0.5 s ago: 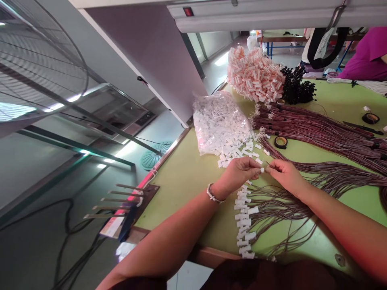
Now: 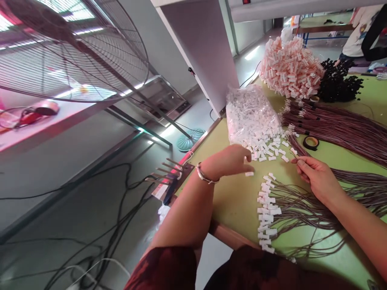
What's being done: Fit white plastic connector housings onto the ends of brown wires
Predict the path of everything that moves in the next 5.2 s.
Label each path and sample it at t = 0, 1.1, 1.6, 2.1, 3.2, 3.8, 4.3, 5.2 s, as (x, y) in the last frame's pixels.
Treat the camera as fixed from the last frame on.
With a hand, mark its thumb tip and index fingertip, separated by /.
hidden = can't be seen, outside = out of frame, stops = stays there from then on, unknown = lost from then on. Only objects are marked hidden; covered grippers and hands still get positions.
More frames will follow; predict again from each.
white plastic connector housing: (249, 173) (283, 161) (286, 164) (288, 167) (288, 170) (280, 178) (268, 173) (268, 173)
brown wire: (296, 161) (295, 163) (296, 165) (296, 167) (295, 170) (297, 182) (286, 183) (286, 183)
white plastic connector housing: hidden hidden hidden hidden hidden hidden (283, 157) (272, 162)
small bunch of brown wires: (301, 150) (301, 150) (301, 150) (301, 150) (301, 150) (301, 150) (301, 150) (303, 138)
left hand: (253, 167)/(250, 165) (287, 165)/(287, 163) (290, 168)/(293, 164) (292, 169)/(295, 170) (290, 173)/(293, 173) (285, 182)/(281, 186) (283, 159)/(285, 160) (275, 163)/(276, 165)
right hand: (298, 162)/(293, 164) (298, 164)/(298, 171) (297, 165)/(297, 172) (294, 168)/(297, 175) (295, 171)/(293, 174) (301, 166)/(300, 171) (290, 155)/(294, 158) (304, 135)/(305, 139)

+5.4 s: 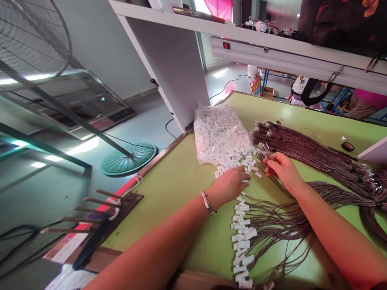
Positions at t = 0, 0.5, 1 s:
white plastic connector housing: (245, 181) (238, 176) (249, 170)
left hand: (247, 182)/(248, 184) (242, 169)/(246, 169) (249, 172)/(249, 168)
right hand: (267, 161)/(268, 163) (257, 172)/(258, 177) (262, 172)/(269, 178)

